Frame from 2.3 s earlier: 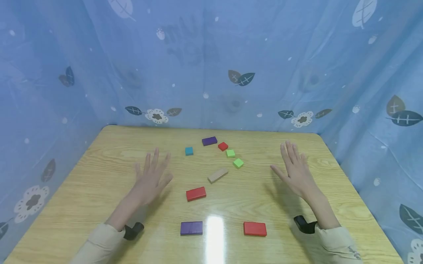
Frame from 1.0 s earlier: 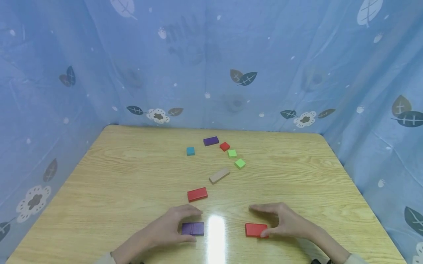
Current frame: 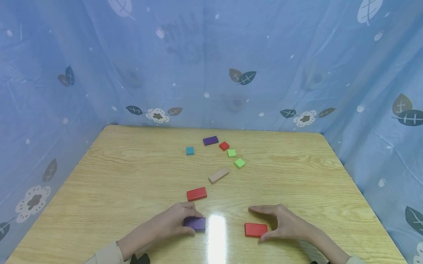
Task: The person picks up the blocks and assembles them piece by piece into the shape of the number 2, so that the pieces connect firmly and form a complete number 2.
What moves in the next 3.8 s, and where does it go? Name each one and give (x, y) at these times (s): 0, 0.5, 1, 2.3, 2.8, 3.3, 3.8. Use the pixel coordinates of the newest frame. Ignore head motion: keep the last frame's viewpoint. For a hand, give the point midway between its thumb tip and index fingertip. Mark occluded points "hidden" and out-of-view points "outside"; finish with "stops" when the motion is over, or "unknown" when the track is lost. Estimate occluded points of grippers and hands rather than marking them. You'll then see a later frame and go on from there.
purple rectangular block: (195, 224) (199, 223) (202, 222) (207, 224) stops
red rectangular block: (256, 230) (256, 230) (256, 230) (256, 230) (256, 230) (255, 224) (250, 221)
left hand: (200, 228) (203, 227) (207, 226) (212, 229) stops
right hand: (256, 225) (256, 224) (256, 225) (256, 225) (250, 227) (250, 228) (244, 226)

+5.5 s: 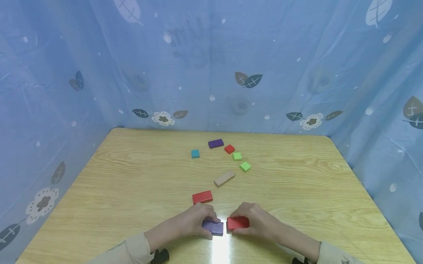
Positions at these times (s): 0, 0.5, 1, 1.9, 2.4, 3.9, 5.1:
red rectangular block: (238, 223) (236, 225) (234, 226) (230, 226) stops
left hand: (217, 234) (217, 234) (217, 234) (217, 234) (216, 234) (203, 197) (204, 203)
right hand: (232, 227) (230, 229) (228, 230) (221, 232) stops

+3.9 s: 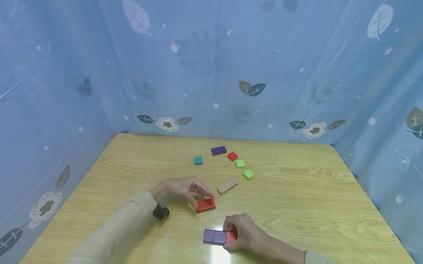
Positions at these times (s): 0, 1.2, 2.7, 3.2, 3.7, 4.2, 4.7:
red rectangular block: (205, 205) (205, 207) (216, 201) (220, 209) (221, 215) (222, 219) (222, 221)
left hand: (206, 204) (207, 210) (217, 204) (221, 213) (223, 220) (224, 223) (225, 225)

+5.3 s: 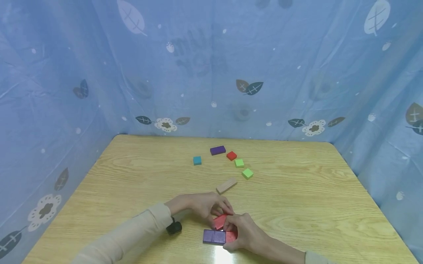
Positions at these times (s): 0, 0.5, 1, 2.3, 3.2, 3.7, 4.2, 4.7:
left hand: (225, 224) (226, 224) (219, 226) (217, 237) stops
right hand: (225, 242) (226, 242) (226, 242) (223, 246) (245, 173) (236, 172) (232, 176) (229, 183)

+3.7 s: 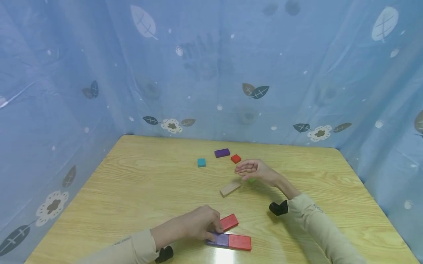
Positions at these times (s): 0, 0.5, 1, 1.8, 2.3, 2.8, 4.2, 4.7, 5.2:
plain wooden block: (231, 188) (231, 188) (230, 188) (236, 191) (241, 200) (245, 210) stops
right hand: (241, 174) (236, 178) (233, 185) (241, 190) (246, 199) (249, 207) (247, 208) stops

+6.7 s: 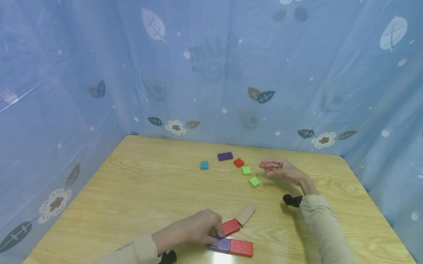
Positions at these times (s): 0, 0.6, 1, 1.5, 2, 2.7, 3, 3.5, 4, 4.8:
lime green square block: (254, 182) (254, 182) (254, 182) (256, 185) (254, 191) (253, 194) (253, 195) stops
right hand: (266, 170) (262, 180) (258, 183) (259, 185) (258, 194) (256, 198) (257, 200) (256, 201) (256, 201) (260, 156)

